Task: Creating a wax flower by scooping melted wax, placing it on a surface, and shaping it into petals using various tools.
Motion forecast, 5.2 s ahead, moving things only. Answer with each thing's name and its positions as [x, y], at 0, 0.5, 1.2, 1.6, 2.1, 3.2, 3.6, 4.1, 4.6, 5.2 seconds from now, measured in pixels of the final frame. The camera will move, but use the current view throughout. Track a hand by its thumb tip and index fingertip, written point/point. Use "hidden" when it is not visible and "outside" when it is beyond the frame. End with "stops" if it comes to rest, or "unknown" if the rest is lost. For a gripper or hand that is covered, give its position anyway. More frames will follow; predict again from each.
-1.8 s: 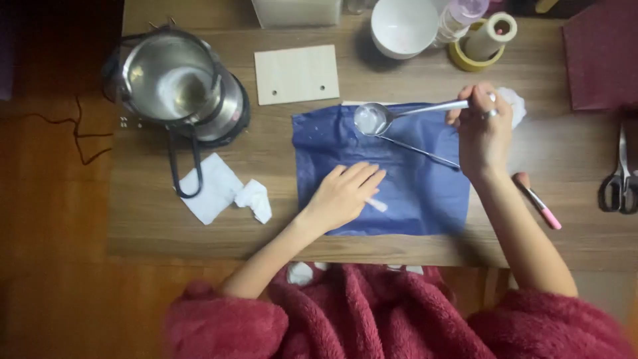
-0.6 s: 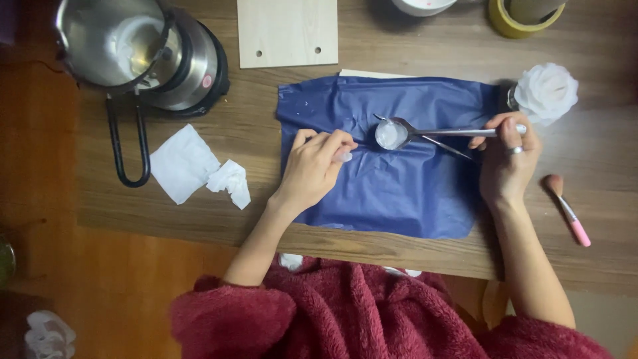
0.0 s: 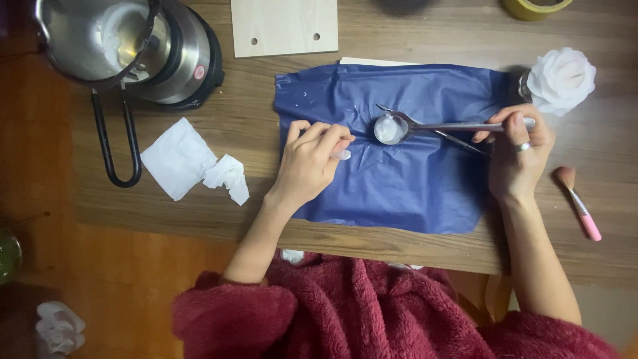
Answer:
long metal spoon: [453, 127] [450, 127] [450, 128] [457, 125] [463, 123] [450, 129] [448, 130] [447, 130] [459, 124] [470, 80]
left hand: [342, 144]/[346, 143] [338, 146]/[345, 142] [343, 143]/[346, 144] [344, 142]/[346, 143] [342, 144]/[344, 144] [342, 144]/[344, 143] [342, 144]/[344, 143] [344, 143]/[344, 143] [341, 143]/[344, 145] [329, 148]/[339, 146]
right hand: [514, 115]/[496, 122] [510, 115]/[491, 124] [511, 116]/[491, 125] [523, 114]/[502, 120] [530, 114]/[511, 122] [512, 119]/[493, 126] [510, 120]/[491, 127] [509, 120]/[487, 128] [525, 114]/[504, 120] [554, 58]/[528, 75]

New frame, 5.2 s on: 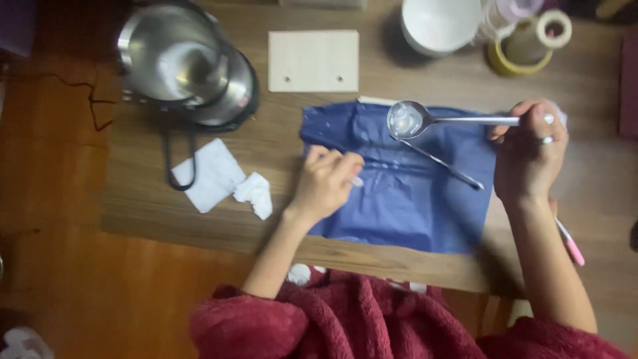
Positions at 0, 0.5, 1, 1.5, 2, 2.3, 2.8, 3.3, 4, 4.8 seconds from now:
long metal spoon: [469, 120] [276, 32] [222, 45] [219, 51] stops
thin metal sculpting tool: [441, 163] [441, 163] [441, 163] [441, 163] [437, 161] [438, 165] [441, 169] [457, 158] [454, 166] [451, 170]
small white wax bud on a wick: [356, 181] [372, 195] [356, 221] [315, 193] [351, 129] [366, 147] [361, 147] [374, 165] [379, 175] [378, 175]
left hand: [350, 169]/[359, 168] [365, 185]/[363, 187] [366, 195]/[362, 197] [323, 177]/[341, 172] [356, 125]/[365, 129] [361, 146]/[368, 145] [355, 136]/[365, 136] [372, 150]/[379, 137] [377, 160]/[385, 150] [380, 164]/[387, 151]
right hand: [534, 106]/[515, 117] outside/[312, 8] [216, 10]/[222, 32] [441, 100]/[453, 122] [432, 161]/[438, 154] [430, 161]/[439, 157] [431, 158]/[439, 155] [470, 164]/[449, 136] [464, 160]/[427, 147] [445, 166]/[428, 157]

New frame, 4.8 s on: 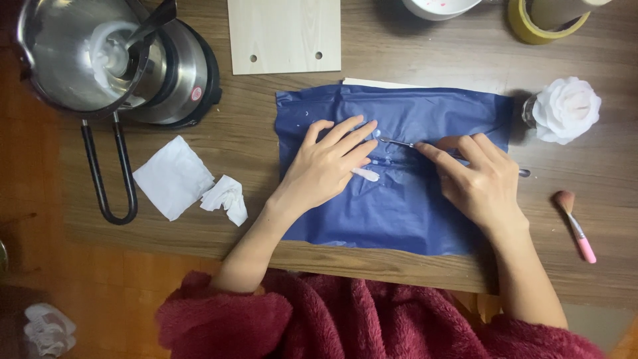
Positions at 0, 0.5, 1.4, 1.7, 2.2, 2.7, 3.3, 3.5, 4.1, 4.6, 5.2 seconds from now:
thin metal sculpting tool: [454, 157] [447, 155] [447, 153] [447, 153] [446, 149] [444, 147] [452, 145] [452, 150] [323, 136] [79, 54] [113, 49]
small white wax bud on a wick: [366, 174] [366, 174] [365, 174] [365, 174] [365, 173] [365, 173] [365, 172] [362, 171] [255, 188] [52, 114] [65, 69]
left hand: [368, 161]/[376, 145] [367, 160]/[375, 145] [368, 161]/[372, 150] [368, 161]/[372, 150] [365, 160]/[374, 149] [363, 160]/[374, 150] [361, 159]/[371, 148] [360, 155]/[371, 142] [264, 178]/[296, 173] [40, 100]/outside [54, 69]/[25, 21]
right hand: [446, 160]/[426, 150] [438, 156]/[420, 150] [438, 153]/[422, 147] [437, 152]/[420, 148] [434, 145]/[420, 144] [435, 145]/[418, 142] [443, 141]/[426, 137] [445, 146]/[426, 143] [325, 101]/[301, 105] [104, 25]/[85, 39] [102, 25]/[96, 28]

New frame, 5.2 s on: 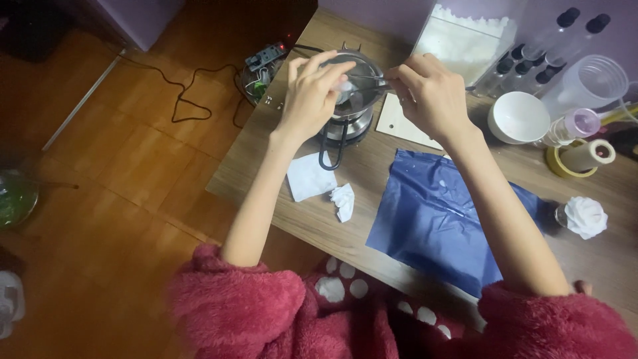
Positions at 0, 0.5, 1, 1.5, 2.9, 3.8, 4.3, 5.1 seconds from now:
thin metal sculpting tool: [411, 85] [476, 119] [504, 207] [506, 210] [491, 210] [489, 209] stops
small white wax bud on a wick: [345, 87] [382, 168] [444, 194] [438, 215] stops
left hand: [337, 85]/[353, 64] [391, 131]/[410, 116] [438, 185]/[445, 178] [445, 203]/[451, 192] [442, 206]/[451, 195] stops
right hand: [395, 77]/[391, 76] [470, 114]/[463, 111] [492, 202]/[491, 202] [497, 209]/[488, 200] [492, 214]/[483, 205] [489, 216]/[478, 203] [487, 211]/[479, 203] [484, 212]/[474, 201]

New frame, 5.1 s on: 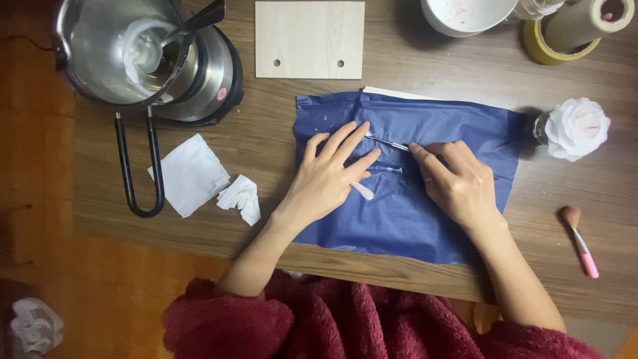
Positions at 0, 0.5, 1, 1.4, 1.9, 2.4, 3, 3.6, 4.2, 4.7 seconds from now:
thin metal sculpting tool: [429, 156] [435, 157] [435, 153] [437, 152] [435, 150] [433, 149] [430, 150] [460, 150] [489, 142] [499, 140]
small white wax bud on a wick: [363, 190] [363, 190] [363, 190] [363, 189] [363, 189] [363, 190] [361, 184] [291, 247] [15, 22] outside
left hand: [368, 173]/[379, 153] [367, 173]/[380, 152] [368, 172]/[380, 152] [368, 173]/[380, 152] [367, 173]/[379, 153] [369, 173]/[379, 153] [367, 169]/[378, 146] [309, 231]/[346, 185] [36, 27]/[93, 20] outside/[68, 8]
right hand: [431, 160]/[415, 149] [434, 157]/[424, 153] [433, 152]/[425, 150] [434, 155]/[424, 148] [435, 155]/[422, 145] [434, 154]/[418, 142] [429, 159]/[415, 144] [464, 156]/[449, 145] [493, 144]/[483, 142] [499, 136]/[491, 139]

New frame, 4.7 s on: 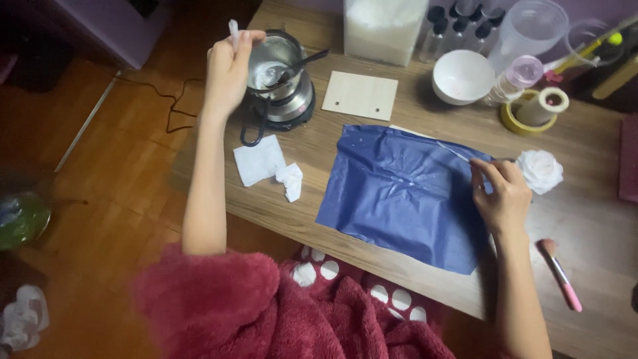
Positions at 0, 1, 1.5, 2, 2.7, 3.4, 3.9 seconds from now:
thin metal sculpting tool: [478, 167] [470, 179] [471, 179] [478, 186] [466, 182] [533, 187] [497, 174]
small white wax bud on a wick: [234, 31] [386, 147] [391, 141] [403, 162] [399, 149] stops
left hand: [247, 33]/[266, 37] [391, 154]/[390, 156] [383, 143]/[393, 142] [397, 161]/[401, 154] [383, 148]/[389, 150] [391, 161]/[399, 152] [390, 161]/[396, 157]
right hand: [479, 165]/[472, 163] [466, 175]/[465, 176] [465, 173]/[466, 175] [466, 178]/[470, 183] [459, 179]/[458, 182] [542, 177]/[543, 188] [495, 171]/[502, 166]

